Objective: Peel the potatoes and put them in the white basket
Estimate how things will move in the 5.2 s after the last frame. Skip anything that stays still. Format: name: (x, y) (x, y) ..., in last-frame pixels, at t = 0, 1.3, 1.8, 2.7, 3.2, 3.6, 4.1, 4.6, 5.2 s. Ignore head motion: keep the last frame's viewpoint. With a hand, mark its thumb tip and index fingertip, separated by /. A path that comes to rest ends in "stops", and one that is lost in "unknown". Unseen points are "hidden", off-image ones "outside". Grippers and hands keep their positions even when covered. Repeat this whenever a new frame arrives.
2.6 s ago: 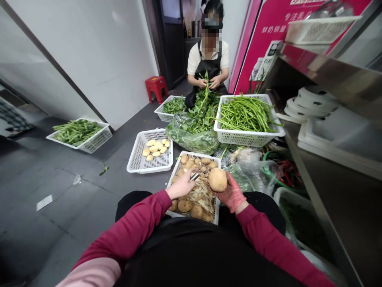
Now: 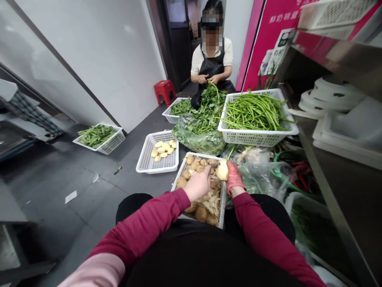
metal vegetable peeler: (213, 167) (221, 174) (225, 181) (217, 182) (211, 170) (216, 172) (220, 189) (217, 184) (219, 197)
round potato: (223, 171) (229, 169) (231, 167) (229, 169) (230, 168) (224, 173) (229, 168) (229, 168) (224, 171)
left hand: (211, 179)/(212, 168) (219, 189)/(219, 176) (221, 194)/(223, 179) (216, 191)/(219, 179) (213, 183)/(213, 170) (211, 185)/(214, 172) (216, 196)/(219, 182) (214, 192)/(216, 179) (214, 201)/(218, 190)
right hand: (227, 162)/(226, 162) (239, 164)/(230, 162) (239, 164)/(229, 163) (235, 161)/(227, 162) (238, 162)/(228, 161) (230, 162)/(219, 164) (234, 157)/(227, 160) (237, 159)/(227, 160) (226, 161)/(220, 163)

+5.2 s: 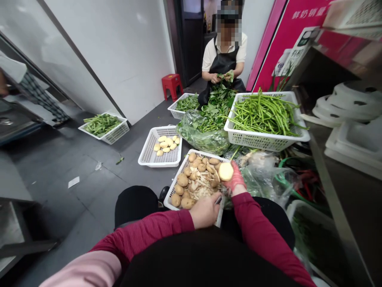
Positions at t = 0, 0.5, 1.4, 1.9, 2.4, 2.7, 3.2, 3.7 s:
metal vegetable peeler: (220, 197) (221, 188) (213, 168) (219, 173) (224, 183) (228, 175) (219, 165) (221, 163)
round potato: (226, 171) (231, 169) (224, 170) (225, 173) (235, 171) (234, 171) stops
left hand: (214, 201)/(219, 190) (217, 194)/(221, 183) (211, 178)/(213, 167) (215, 190)/(219, 179) (221, 193)/(223, 180) (224, 189)/(225, 174) (217, 171)/(221, 160) (219, 172)/(222, 160)
right hand: (229, 162)/(222, 163) (239, 163)/(230, 162) (235, 163)/(223, 160) (231, 162)/(225, 163) (241, 167)/(233, 165) (241, 166)/(232, 163) (233, 159)/(228, 160) (235, 159)/(229, 159)

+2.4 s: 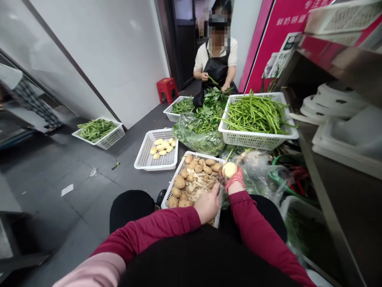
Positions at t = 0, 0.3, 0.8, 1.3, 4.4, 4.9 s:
metal vegetable peeler: (220, 183) (223, 174) (214, 164) (216, 163) (157, 157) (166, 159)
round potato: (230, 170) (229, 171) (225, 171) (227, 169) (181, 159) (172, 161)
left hand: (217, 192)/(219, 179) (220, 189)/(221, 173) (212, 170)/(216, 159) (214, 172)/(217, 160) (159, 160)/(158, 158) (168, 159)/(168, 159)
right hand: (237, 166)/(228, 164) (237, 166)/(228, 163) (229, 159)/(223, 160) (230, 159)/(224, 159) (180, 153)/(180, 157) (199, 186)/(201, 183)

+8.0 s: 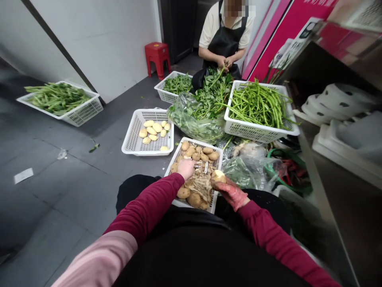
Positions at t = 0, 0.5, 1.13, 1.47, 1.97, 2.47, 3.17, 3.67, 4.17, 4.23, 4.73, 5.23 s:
metal vegetable peeler: (203, 167) (212, 174) (207, 163) (210, 177) (216, 186) (207, 172) (207, 167) (202, 167) (208, 173) (204, 170) (208, 173) (213, 178)
oval potato: (218, 177) (221, 179) (223, 174) (223, 179) (220, 190) (221, 187) (223, 183) (222, 186) stops
left hand: (194, 169)/(197, 168) (198, 171)/(201, 171) (195, 166)/(198, 165) (198, 177)/(201, 176) (206, 174)/(206, 175) (200, 166)/(200, 167) (201, 163)/(200, 165) (199, 161)/(200, 162) (203, 164)/(202, 167) (199, 161)/(199, 164) (204, 163)/(202, 166) (206, 163)/(205, 166)
right hand: (217, 183)/(212, 173) (227, 181)/(212, 176) (229, 169)/(220, 167) (227, 167)/(218, 169) (221, 173)/(215, 176) unknown

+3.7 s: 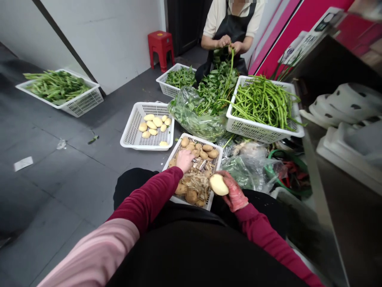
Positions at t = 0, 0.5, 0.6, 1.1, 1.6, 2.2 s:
metal vegetable peeler: (200, 164) (205, 170) (202, 167) (206, 170) (210, 175) (215, 180)
left hand: (197, 158)/(198, 159) (201, 161)/(200, 164) (197, 158)/(197, 161) (202, 160)/(200, 163) (203, 161)/(203, 163) (209, 166)/(212, 164)

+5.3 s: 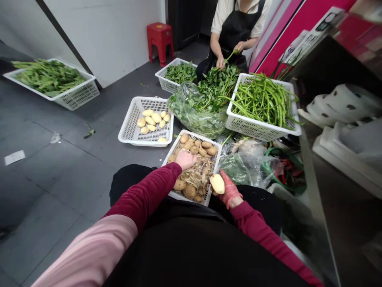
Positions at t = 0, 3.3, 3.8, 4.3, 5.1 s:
metal vegetable peeler: (201, 163) (186, 155) (189, 154) (192, 159) (198, 166)
oval potato: (217, 183) (151, 120) stops
large oblong potato: hidden hidden (205, 159) (210, 158) (216, 179)
left hand: (199, 158)/(195, 162) (178, 146)/(175, 156) (183, 147)/(180, 155) unknown

